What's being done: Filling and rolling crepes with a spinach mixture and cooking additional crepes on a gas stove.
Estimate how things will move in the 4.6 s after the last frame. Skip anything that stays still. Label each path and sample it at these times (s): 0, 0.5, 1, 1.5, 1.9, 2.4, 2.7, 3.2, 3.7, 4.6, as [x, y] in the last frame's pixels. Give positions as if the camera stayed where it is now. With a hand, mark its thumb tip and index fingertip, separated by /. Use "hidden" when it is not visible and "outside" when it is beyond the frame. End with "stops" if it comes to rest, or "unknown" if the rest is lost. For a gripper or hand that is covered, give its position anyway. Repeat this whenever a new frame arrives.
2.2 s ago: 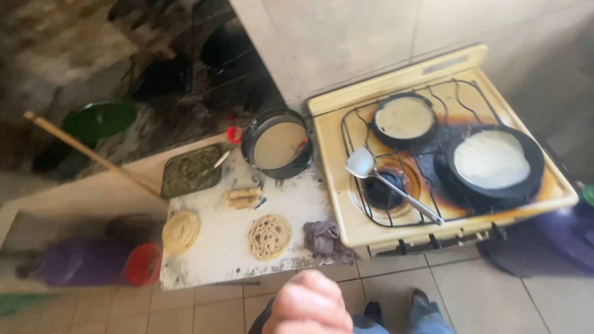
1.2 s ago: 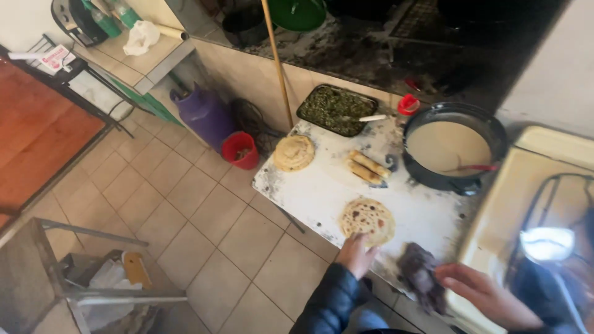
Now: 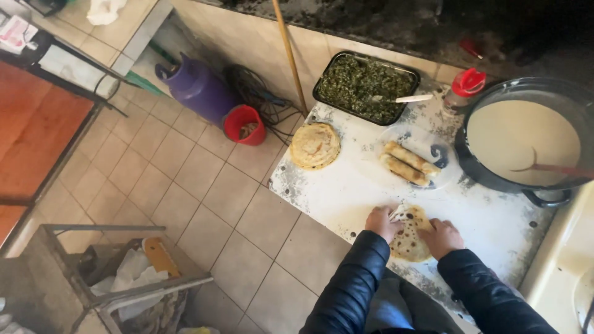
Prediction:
brown-spotted crepe stack: [411, 234] [435, 226] stops
crepe with dark spots: [315, 146] [315, 146] [323, 147] [307, 137] [348, 174] [353, 181] [356, 189] [349, 190] [345, 188] [339, 180]
white-handled fork: [403, 99] [403, 99] [403, 99] [393, 104] [389, 105] [388, 108] [391, 114] [383, 114] [359, 171] [356, 171]
left hand: [402, 222]/[391, 207] [394, 187]/[387, 177] [305, 138]/[300, 132] [298, 131]/[296, 131] [353, 188]/[358, 185] [353, 170]/[351, 156] [359, 177]/[358, 172] [341, 177]/[342, 173] [334, 174]/[335, 169] [332, 175]/[335, 160]
right hand: [420, 228]/[432, 219] [471, 228]/[495, 211] [402, 108]/[409, 93] [395, 107]/[400, 106] [391, 111]/[392, 109] [383, 118]/[385, 122] [382, 120]/[385, 121] [384, 115]/[388, 116] [359, 178]/[360, 174] [356, 179]/[359, 175]

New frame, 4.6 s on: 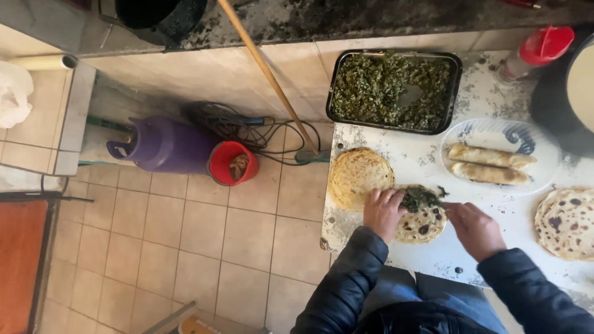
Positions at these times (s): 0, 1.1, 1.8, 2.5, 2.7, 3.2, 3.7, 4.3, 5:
crepe with dark spots: [417, 216] [416, 217] [415, 212] [425, 219] [429, 218] [429, 224] [424, 224] [426, 225] [422, 228]
white-handled fork: [443, 204] [439, 107] stops
left hand: [406, 213]/[402, 194] [417, 207]/[416, 199] [397, 203]/[400, 188] [420, 192]/[418, 191] [429, 198]/[427, 187] [418, 214]/[423, 208] [417, 215]/[421, 201] [416, 211]/[421, 204] [411, 211]/[417, 205]
right hand: [449, 214]/[448, 207] [427, 208]/[428, 196] [429, 201]/[429, 191] [443, 202]/[447, 199] [449, 203]/[452, 196] [440, 222]/[441, 217] [427, 220]/[428, 207] [426, 218]/[430, 203] [426, 221]/[426, 208]

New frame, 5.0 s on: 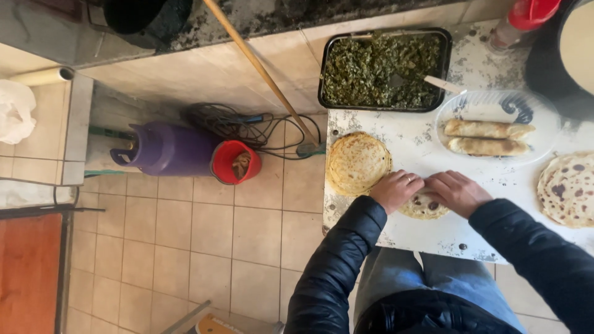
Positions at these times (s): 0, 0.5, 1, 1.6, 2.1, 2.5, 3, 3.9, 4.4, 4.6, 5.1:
crepe with dark spots: [424, 202] [419, 202] [418, 203] [421, 208] [468, 174] [485, 115] [484, 111] stops
pale golden crepe: [359, 163] [359, 163] [359, 163] [359, 163] [359, 163] [359, 163] [359, 163] [350, 161] [414, 188] [428, 183] [424, 185]
white-handled fork: [432, 81] [432, 81] [432, 81] [432, 81] [432, 81] [432, 81] [432, 81] [432, 81] [432, 81] [432, 81] [445, 47]
left hand: [414, 188]/[419, 182] [409, 196]/[415, 191] [411, 201]/[415, 189] [414, 218]/[415, 203] [461, 178]/[452, 168] [474, 116]/[465, 111] [475, 132]/[483, 117] [334, 149]/[331, 141] [409, 165]/[406, 161] [428, 165]/[426, 162] [422, 146]/[419, 141]
right hand: [429, 196]/[428, 183] [431, 205]/[424, 191] [422, 207]/[421, 196] [423, 220]/[428, 204] [475, 186]/[472, 170] [496, 120]/[499, 111] [499, 119]/[504, 112] [360, 145]/[357, 140] [436, 176]/[439, 169] [464, 125]/[472, 118] [458, 51]/[452, 42]

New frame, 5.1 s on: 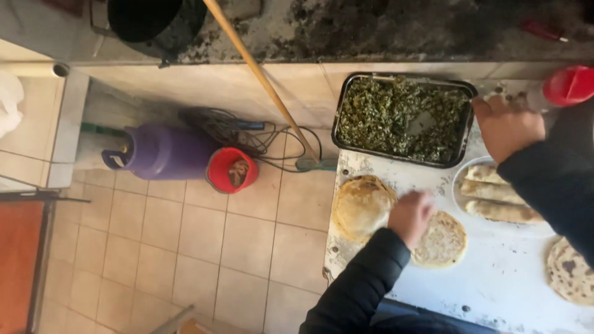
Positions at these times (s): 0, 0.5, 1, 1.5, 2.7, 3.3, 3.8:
white-handled fork: [471, 106] [443, 152] [457, 143] [474, 217] [470, 249] [453, 141] [450, 139]
left hand: [436, 202]/[433, 195] [406, 164]/[410, 171] [427, 221]/[425, 212] [420, 209]/[428, 207] [433, 211]/[445, 216] [440, 221]/[443, 216] [441, 233]/[441, 220]
right hand: [487, 115]/[480, 103] [455, 156]/[447, 144] [475, 155]/[470, 145] [496, 240]/[487, 221] [492, 267]/[483, 252] [476, 165]/[472, 147] [455, 234]/[456, 229]

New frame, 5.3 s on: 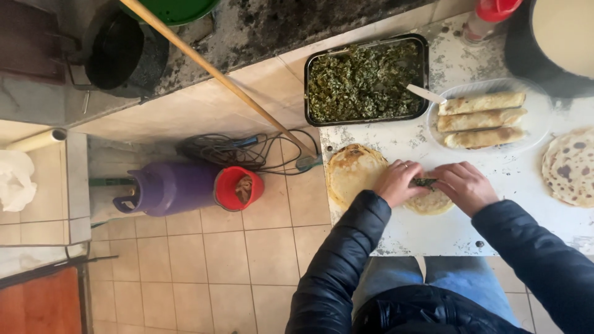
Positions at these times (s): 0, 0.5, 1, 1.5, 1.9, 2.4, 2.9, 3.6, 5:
pale golden crepe: [429, 193] [426, 199] [428, 194] [423, 194] [426, 193] [428, 195] [427, 196] [426, 204] [469, 102]
left hand: [425, 191]/[419, 177] [424, 195]/[423, 184] [422, 192]/[421, 181] [407, 188]/[408, 177] [418, 189]/[415, 176] [415, 189]/[422, 185] [419, 200]/[422, 187] [420, 214]/[419, 196] [504, 134]/[486, 110]
right hand: [436, 185]/[432, 176] [441, 200]/[432, 193] [433, 189]/[430, 177] [429, 190]/[426, 175] [427, 189]/[423, 175] [444, 192]/[433, 182] [438, 200]/[434, 191] [434, 212]/[433, 198] [473, 110]/[469, 97]

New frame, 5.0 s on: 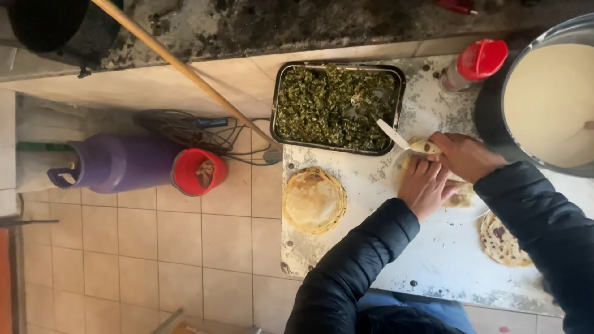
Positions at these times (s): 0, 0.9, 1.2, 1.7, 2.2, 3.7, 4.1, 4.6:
pale golden crepe: [434, 148] [447, 152] [443, 151] [443, 151] [443, 151] [443, 151] hidden hidden
lightly browned crepe: [314, 199] [314, 199] [314, 199] [314, 199] [321, 199] [373, 239] [373, 214] [370, 225]
left hand: [458, 190]/[447, 163] [434, 177]/[433, 152] [441, 185]/[446, 155] [468, 206]/[478, 169] [333, 203]/[329, 187] [348, 248]/[343, 243] [351, 245]/[346, 236] [364, 196]/[359, 178]
right hand: [435, 158]/[434, 144] [458, 176]/[450, 159] [445, 192]/[457, 156] [567, 236]/[574, 228] [400, 217]/[398, 209] [381, 224]/[376, 212] [387, 139]/[389, 134] [393, 128]/[395, 128]

